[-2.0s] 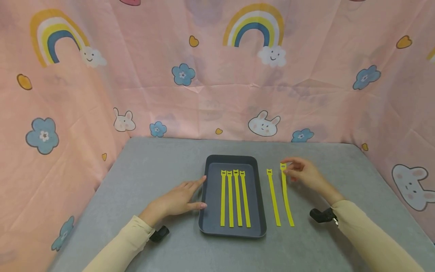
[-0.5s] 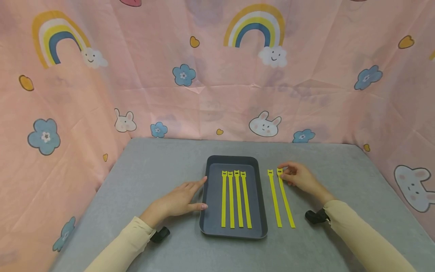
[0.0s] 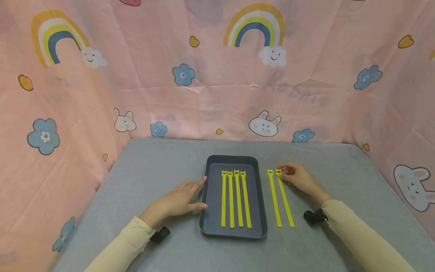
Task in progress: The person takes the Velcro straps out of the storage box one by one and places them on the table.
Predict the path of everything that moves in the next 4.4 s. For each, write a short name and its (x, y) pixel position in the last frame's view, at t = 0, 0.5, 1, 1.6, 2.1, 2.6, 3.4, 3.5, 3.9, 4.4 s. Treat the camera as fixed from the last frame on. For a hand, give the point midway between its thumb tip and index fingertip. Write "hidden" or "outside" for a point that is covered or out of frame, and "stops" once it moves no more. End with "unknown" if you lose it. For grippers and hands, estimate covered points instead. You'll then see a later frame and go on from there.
yellow Velcro strap: (285, 199) (285, 199) (284, 199) (284, 199) (282, 188) stops
right hand: (284, 172) (283, 172) (283, 172) (283, 171) (283, 161) (268, 154) (236, 157) (234, 159) (231, 167) (229, 174)

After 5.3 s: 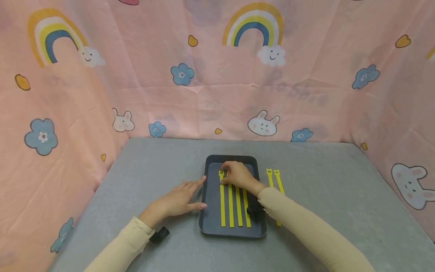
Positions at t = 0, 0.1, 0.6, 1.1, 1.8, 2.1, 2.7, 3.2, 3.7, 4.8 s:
yellow Velcro strap: (222, 199) (222, 199) (219, 198) (219, 197) (218, 197) (216, 196) (214, 196) (212, 193) (212, 189) (220, 172)
right hand: (226, 175) (225, 176) (223, 167) (225, 170) (224, 172) (224, 172) (223, 168) (221, 165) (220, 160) (229, 145)

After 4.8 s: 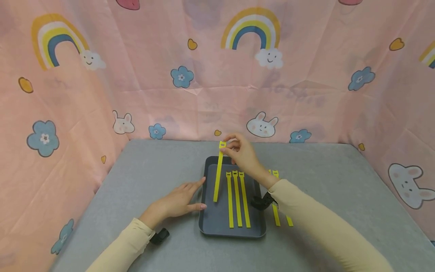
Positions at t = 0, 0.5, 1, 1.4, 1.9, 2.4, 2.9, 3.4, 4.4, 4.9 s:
yellow Velcro strap: (219, 172) (232, 163) (251, 158) (268, 159) (288, 170) (302, 190) (308, 198) (302, 195) (294, 195) (294, 196)
right hand: (228, 145) (242, 138) (262, 134) (279, 134) (298, 144) (307, 161) (308, 167) (301, 165) (292, 170) (291, 171)

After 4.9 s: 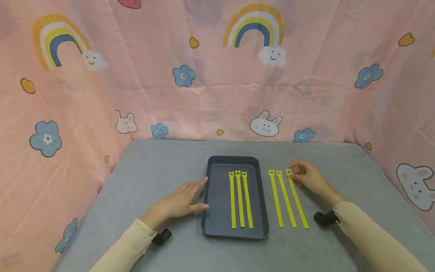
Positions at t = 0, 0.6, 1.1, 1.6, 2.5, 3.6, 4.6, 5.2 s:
right hand: (294, 171) (295, 172) (294, 173) (294, 173) (290, 164) (250, 161) (237, 177) (234, 179)

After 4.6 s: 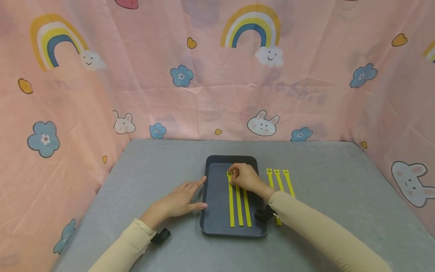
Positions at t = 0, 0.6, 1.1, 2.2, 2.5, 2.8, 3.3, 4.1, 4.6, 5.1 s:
yellow Velcro strap: (231, 199) (228, 199) (223, 198) (221, 198) (221, 198) (221, 198) (220, 198) (218, 196) (217, 196) (218, 192)
right hand: (235, 177) (232, 178) (227, 177) (223, 171) (224, 172) (224, 172) (224, 173) (222, 171) (222, 169) (221, 164)

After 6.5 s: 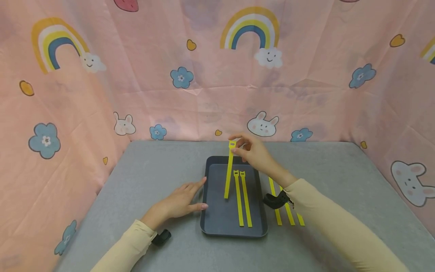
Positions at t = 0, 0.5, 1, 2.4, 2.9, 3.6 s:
yellow Velcro strap: (229, 170) (245, 164) (269, 162) (311, 181) (313, 194) (309, 194)
right hand: (236, 144) (256, 138) (280, 136) (315, 151) (312, 163) (308, 163)

